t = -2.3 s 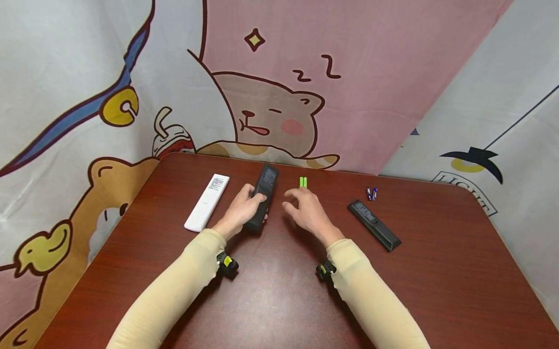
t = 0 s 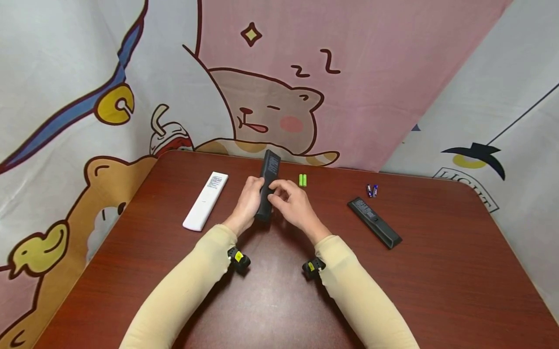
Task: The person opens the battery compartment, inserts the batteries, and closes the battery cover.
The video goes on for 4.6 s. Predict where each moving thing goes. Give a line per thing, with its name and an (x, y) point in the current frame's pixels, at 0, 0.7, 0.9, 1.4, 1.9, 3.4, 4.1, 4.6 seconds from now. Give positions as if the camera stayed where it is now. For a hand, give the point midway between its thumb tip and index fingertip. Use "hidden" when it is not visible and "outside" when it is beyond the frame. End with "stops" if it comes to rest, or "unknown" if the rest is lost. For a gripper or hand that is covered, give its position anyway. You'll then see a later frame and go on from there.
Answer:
black battery cover: (265, 203) (267, 205) (267, 205) (267, 203) (277, 204) (294, 221) stops
right hand: (276, 192) (278, 194) (279, 194) (282, 193) (289, 194) (303, 212) (305, 211) (306, 207)

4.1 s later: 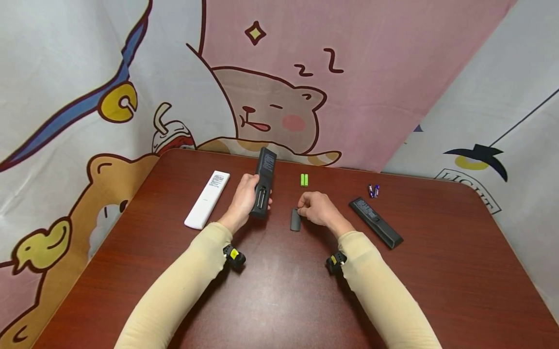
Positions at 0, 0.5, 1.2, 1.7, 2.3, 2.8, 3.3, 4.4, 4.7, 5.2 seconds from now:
right hand: (307, 211) (308, 206) (313, 194) (316, 187) (314, 181) (312, 179) (313, 182) (318, 188) stops

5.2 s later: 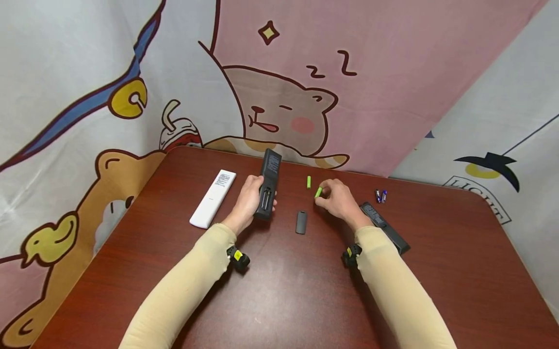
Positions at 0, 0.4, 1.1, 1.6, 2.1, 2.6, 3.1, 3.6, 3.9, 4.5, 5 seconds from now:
green battery: (318, 192) (314, 193) (307, 194) (300, 195) (292, 199) (284, 201) (279, 203) stops
right hand: (325, 194) (321, 194) (314, 194) (306, 196) (298, 200) (290, 203) (285, 204) stops

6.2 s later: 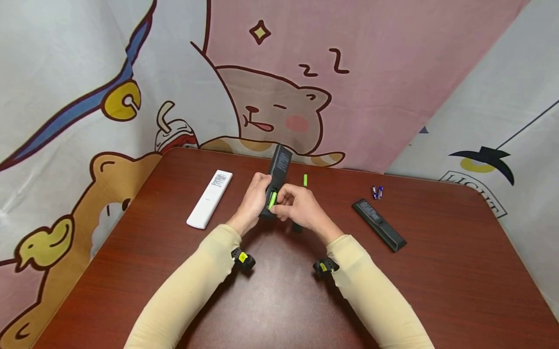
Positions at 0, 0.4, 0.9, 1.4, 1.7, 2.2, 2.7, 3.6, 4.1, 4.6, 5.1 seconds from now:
right hand: (282, 207) (282, 208) (283, 206) (288, 201) (291, 199) (298, 195) (308, 191) (317, 184) (315, 182) stops

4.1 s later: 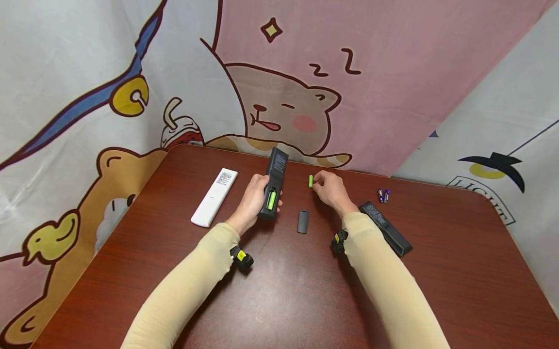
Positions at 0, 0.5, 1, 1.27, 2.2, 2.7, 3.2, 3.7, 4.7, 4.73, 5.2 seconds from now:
green battery: (311, 180) (311, 179) (310, 180) (310, 180) (307, 176) (300, 179) (290, 184) (287, 187) (286, 189) stops
right hand: (321, 183) (318, 181) (319, 183) (319, 183) (318, 178) (311, 181) (300, 187) (295, 190) (288, 189) stops

